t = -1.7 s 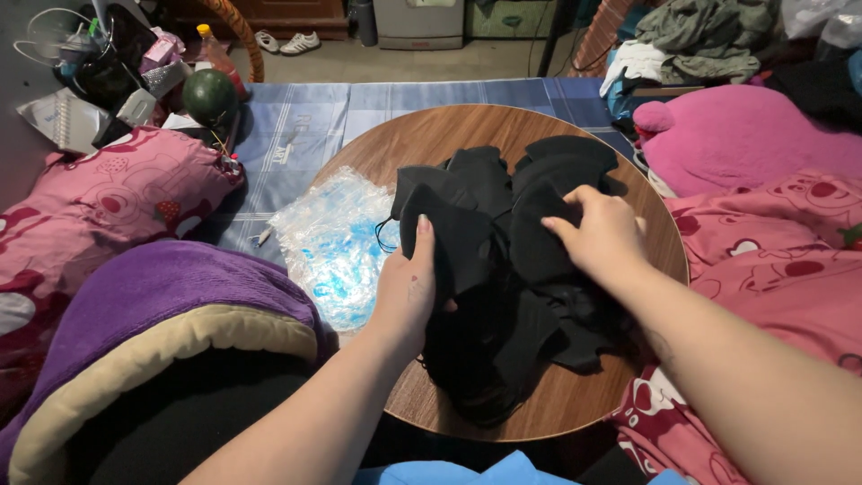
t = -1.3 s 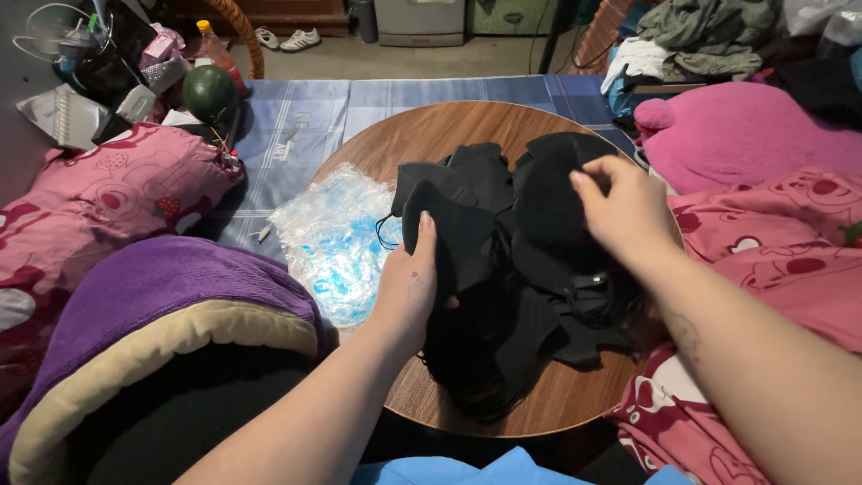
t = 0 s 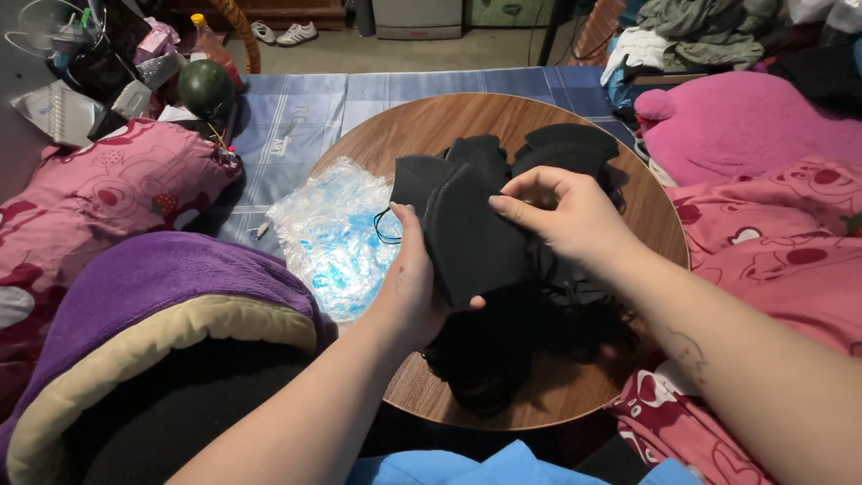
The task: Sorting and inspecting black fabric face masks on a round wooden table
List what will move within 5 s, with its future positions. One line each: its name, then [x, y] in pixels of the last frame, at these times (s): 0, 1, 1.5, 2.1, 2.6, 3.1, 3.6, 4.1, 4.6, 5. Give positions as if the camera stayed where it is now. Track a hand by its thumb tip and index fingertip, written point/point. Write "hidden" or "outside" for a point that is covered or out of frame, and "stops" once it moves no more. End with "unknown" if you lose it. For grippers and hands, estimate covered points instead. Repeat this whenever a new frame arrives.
stack of black face masks: [455, 248] [472, 249] [477, 261] [467, 242] [440, 226] [445, 229] stops
black fabric face mask: hidden hidden hidden hidden [550, 234] [546, 237] [543, 228] [548, 212] [553, 205] [566, 183]
left hand: [396, 187]/[473, 215] [494, 223]/[492, 251] [496, 242]/[488, 278] [454, 210]/[471, 258] [416, 193]/[443, 238] [425, 199]/[446, 240] stops
right hand: [496, 202]/[505, 193] [487, 201]/[485, 194] [468, 232]/[459, 205] [495, 253]/[493, 196] [529, 241]/[552, 205] [541, 262]/[570, 208] [544, 223]/[567, 199] [562, 196]/[582, 176] [578, 169]/[598, 166] [601, 133]/[609, 143]

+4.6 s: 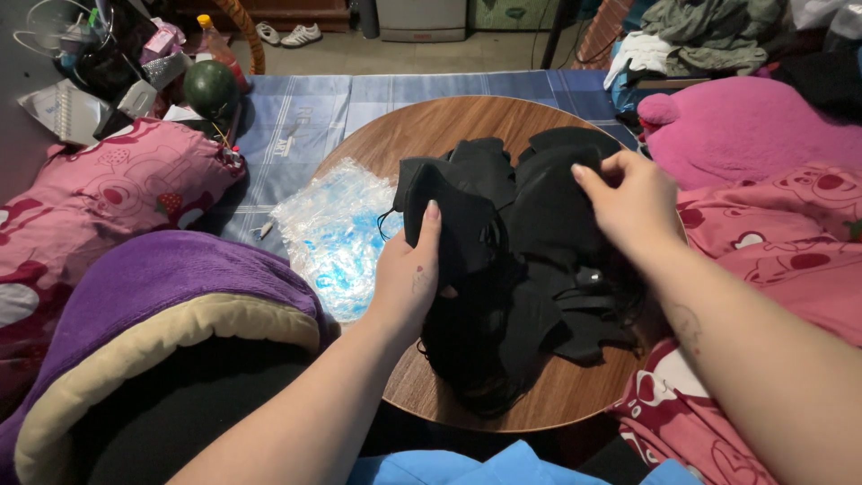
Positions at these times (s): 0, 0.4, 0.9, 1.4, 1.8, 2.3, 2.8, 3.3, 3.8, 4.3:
stack of black face masks: [453, 229] [455, 230] [455, 235] [453, 240] [465, 247] [468, 250] [484, 250] [488, 263] [483, 271] [467, 243]
black fabric face mask: [556, 207] [569, 186] [583, 158] [514, 193] [494, 229] [491, 237] [490, 244] hidden hidden hidden
left hand: [433, 199]/[455, 242] [433, 204]/[455, 240] [432, 203]/[456, 232] [450, 200]/[478, 233] [436, 193]/[489, 226] [436, 190]/[489, 228] [478, 204]/[500, 246] [506, 220]/[510, 269] [501, 243]/[495, 289] [454, 203]/[472, 249]
right hand: [581, 172]/[601, 170] [605, 136]/[613, 147] [616, 114]/[628, 160] [544, 160]/[549, 162] [511, 199]/[518, 188] [501, 207]/[499, 195] [506, 194]/[493, 186] [483, 207]/[471, 176] [464, 239]/[455, 217] [520, 250]/[515, 211]

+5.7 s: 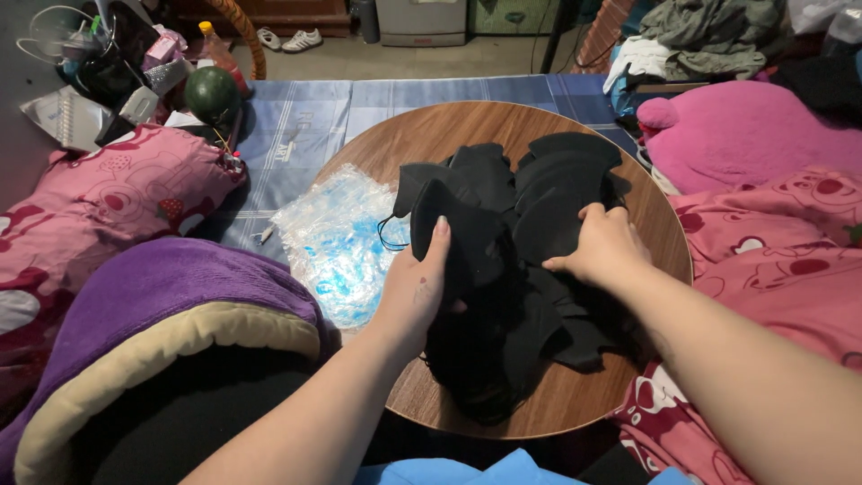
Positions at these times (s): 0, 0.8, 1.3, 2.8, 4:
stack of black face masks: [459, 244] [462, 245] [462, 243] [469, 254] [481, 273]
black fabric face mask: [551, 237] [550, 223] [571, 170] [485, 242] [488, 268]
left hand: [444, 212]/[459, 254] [445, 214]/[461, 254] [442, 213]/[460, 249] [473, 214]/[495, 246] [499, 249]/[498, 280]
right hand: [550, 269]/[588, 219] [565, 215]/[596, 186] [594, 149]/[605, 142] [495, 219]/[505, 213] [466, 258]/[458, 224]

